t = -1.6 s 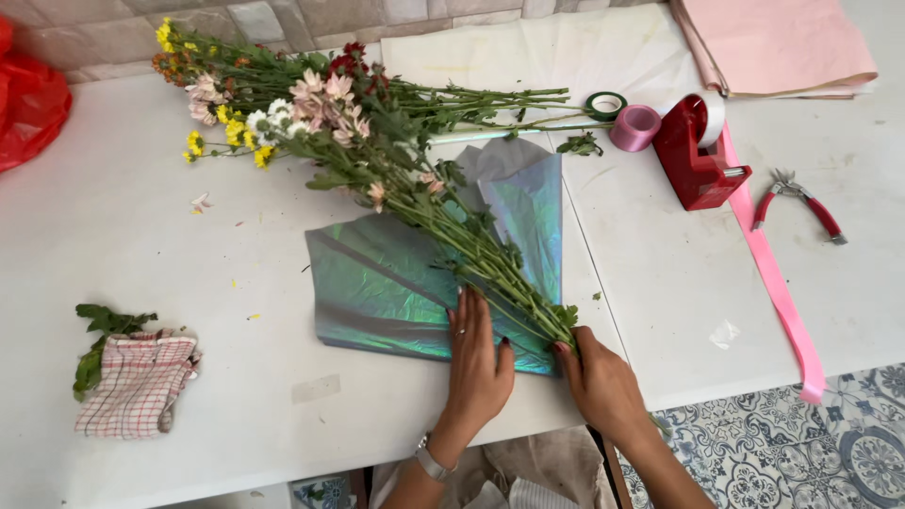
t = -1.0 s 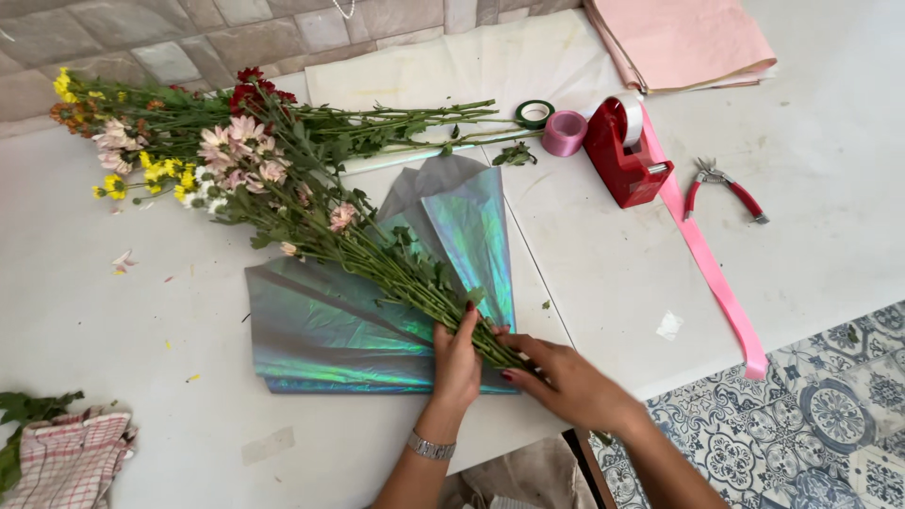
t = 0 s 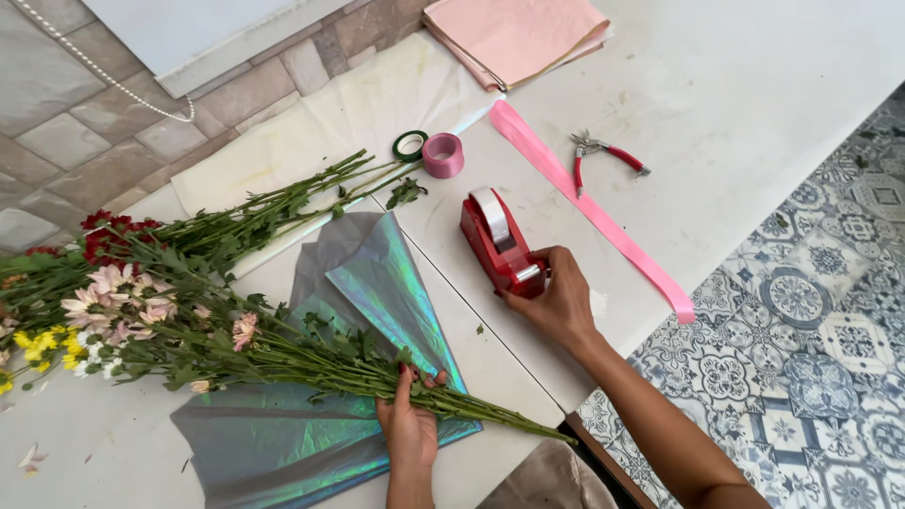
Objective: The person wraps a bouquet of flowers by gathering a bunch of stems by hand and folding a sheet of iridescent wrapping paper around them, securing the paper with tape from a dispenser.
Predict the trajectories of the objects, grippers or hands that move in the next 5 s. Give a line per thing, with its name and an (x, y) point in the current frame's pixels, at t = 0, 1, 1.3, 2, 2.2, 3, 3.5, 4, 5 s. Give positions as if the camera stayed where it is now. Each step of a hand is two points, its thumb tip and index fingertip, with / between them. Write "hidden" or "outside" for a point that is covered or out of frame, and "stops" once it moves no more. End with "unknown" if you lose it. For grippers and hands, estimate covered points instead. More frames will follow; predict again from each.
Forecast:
bouquet of pink and white flowers: (262, 353) (253, 355) (259, 352) (261, 352) (262, 353) (260, 356) (248, 373) (249, 375) (238, 379)
left hand: (408, 368)/(409, 371) (409, 369)/(412, 372) (411, 367)/(412, 365) (413, 367)/(416, 366) (413, 367)/(417, 368) (413, 370)/(413, 373) (397, 377)/(403, 383) (391, 379)/(390, 382) (388, 380)/(384, 379)
right hand: (505, 295)/(535, 261) (528, 263)/(536, 277) (540, 267)/(555, 282) (549, 298)/(568, 319) (554, 297)/(570, 319) (546, 307)/(555, 324) (507, 454)/(516, 467) (474, 442)/(493, 435) (475, 449)/(492, 421)

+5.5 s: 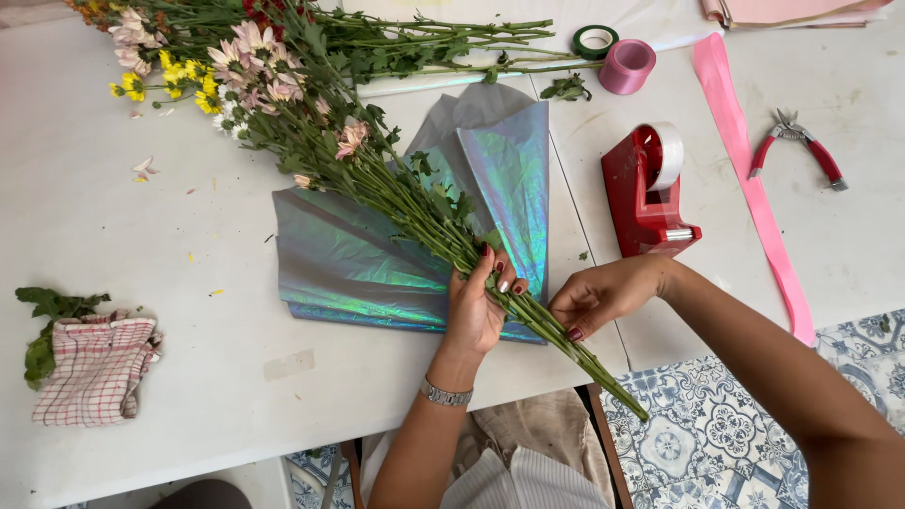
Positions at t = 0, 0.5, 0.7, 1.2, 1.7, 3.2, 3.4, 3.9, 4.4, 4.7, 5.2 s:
right hand: (566, 343)/(585, 339) (564, 342)/(579, 332) (561, 346)/(576, 333) (570, 279)/(570, 265) (578, 336)/(579, 311) (561, 349)/(551, 306) (557, 352)/(540, 303) (710, 223)/(711, 210) (690, 203)/(689, 224) (700, 201)/(707, 218) (720, 236)/(718, 234)

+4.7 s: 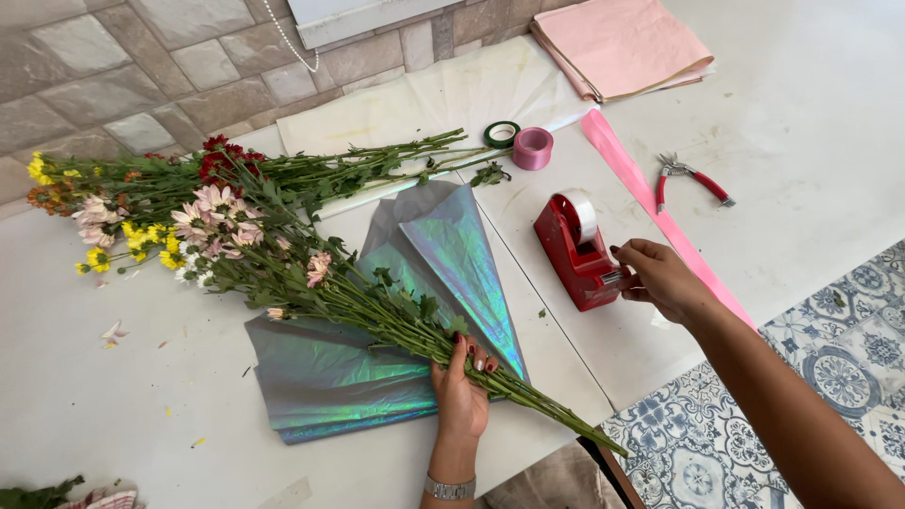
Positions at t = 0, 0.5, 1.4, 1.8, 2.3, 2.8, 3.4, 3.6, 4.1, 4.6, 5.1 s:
bouquet of pink and white flowers: (325, 290) (325, 291) (323, 295) (325, 298) (326, 289) (332, 259) (356, 235) (366, 235) (370, 238) (366, 239) (353, 243)
left hand: (463, 336)/(458, 341) (463, 339)/(459, 342) (462, 342)/(460, 343) (461, 341)/(458, 338) (464, 352)/(455, 321) (485, 335)/(459, 310) (475, 313)/(450, 307) (474, 311)/(452, 305) (477, 310)/(451, 305) (475, 311)/(450, 306) (469, 312)/(452, 311)
right hand: (615, 253)/(624, 266) (640, 279)/(637, 277) (621, 294)/(628, 313) (621, 313)/(621, 326) (579, 416)/(584, 400) (557, 406)/(583, 377) (601, 350)/(600, 364) (568, 395)/(572, 411) (520, 405)/(552, 401) (530, 397)/(554, 382) (540, 397)/(513, 383)

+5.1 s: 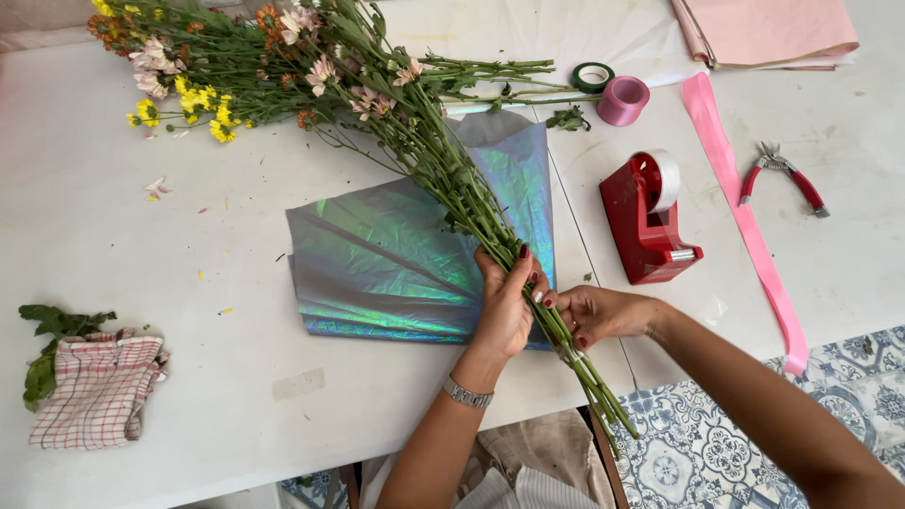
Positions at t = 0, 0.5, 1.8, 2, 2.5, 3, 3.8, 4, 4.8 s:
bouquet of pink and white flowers: (424, 148) (413, 147) (454, 138) (473, 121) (398, 192) (390, 231) (387, 231) (394, 223) (411, 227)
iridescent wrapping paper: (434, 250) (434, 250) (434, 250) (432, 258) (427, 260) (426, 261) (427, 262) (421, 271) (421, 271)
left hand: (526, 252)/(507, 246) (524, 251)/(505, 248) (526, 284)/(480, 229) (465, 318)/(444, 272) (454, 332)/(433, 285) (446, 319)/(414, 283) (440, 313)/(422, 280) (463, 318)/(423, 282) (463, 331)/(417, 292)
right hand: (575, 353)/(548, 333) (590, 294)/(577, 292) (588, 319)/(572, 312) (597, 322)/(588, 313) (555, 362)/(558, 346) (558, 392)/(555, 347) (466, 321)/(432, 273) (495, 317)/(459, 271) (481, 336)/(466, 286)

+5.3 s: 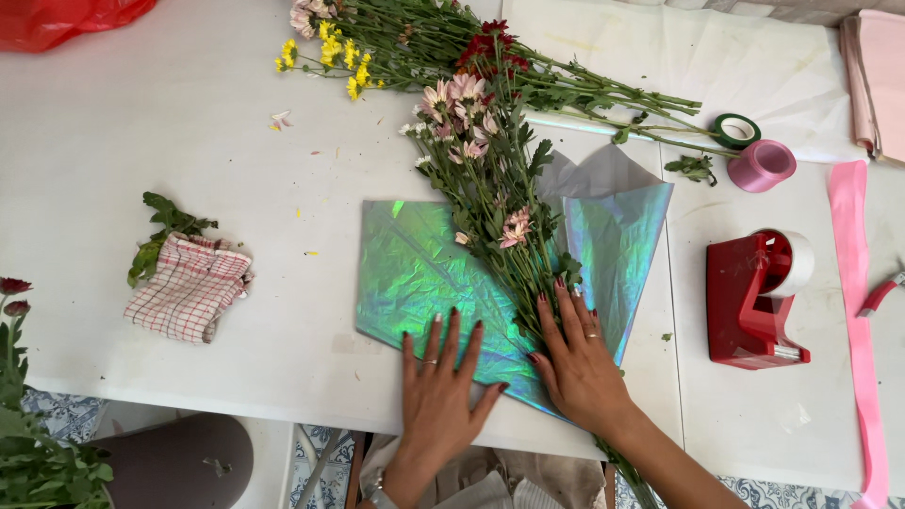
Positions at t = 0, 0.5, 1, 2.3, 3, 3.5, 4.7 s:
iridescent wrapping paper: (509, 286) (509, 286) (537, 279) (564, 250) (536, 273) (515, 280) (515, 289)
left hand: (507, 382)/(480, 321) (452, 381)/(427, 359) (517, 337)/(515, 346) (581, 343)/(564, 296) (468, 311)/(428, 274) (312, 262)/(272, 238) (549, 400)/(528, 339)
right hand: (531, 356)/(539, 302) (556, 350)/(554, 300) (550, 348)/(552, 296) (594, 290)/(595, 301) (508, 364)/(512, 357) (500, 376)/(475, 345) (561, 360)/(601, 292)

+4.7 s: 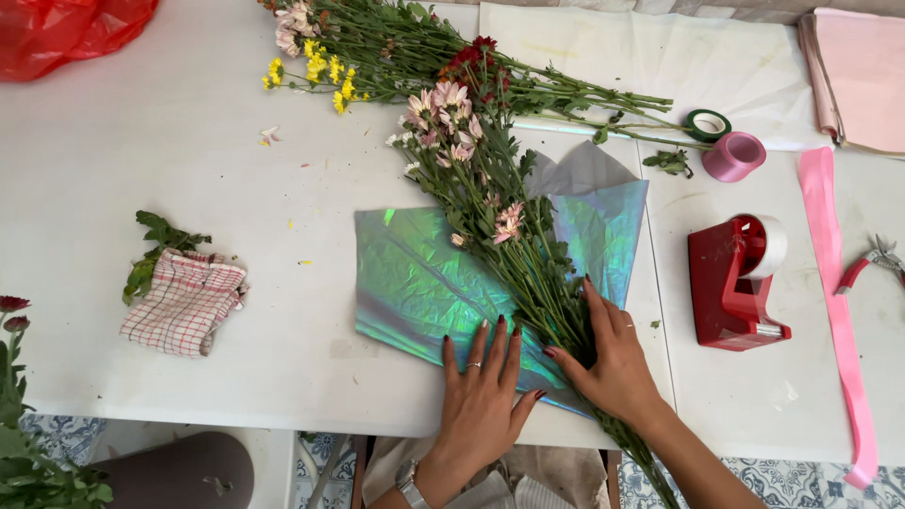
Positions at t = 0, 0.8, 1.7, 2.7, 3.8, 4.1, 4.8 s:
bouquet of pink and white flowers: (509, 240) (618, 170) (649, 175) (723, 156) (542, 189) (538, 190) (525, 238)
iridescent wrapping paper: (502, 283) (496, 290) (504, 318) (499, 252) (493, 268) (499, 277) (514, 268)
left hand: (542, 391)/(519, 333) (551, 392)/(527, 332) (572, 431)/(592, 412) (388, 340)/(409, 313) (406, 355)/(396, 338) (449, 380)/(438, 361) (559, 367)/(565, 367)
right hand: (552, 351)/(586, 283) (654, 331)/(665, 285) (674, 337)/(688, 298) (718, 337)/(732, 310) (613, 333)/(624, 280) (612, 336)/(626, 280) (608, 379)/(613, 316)

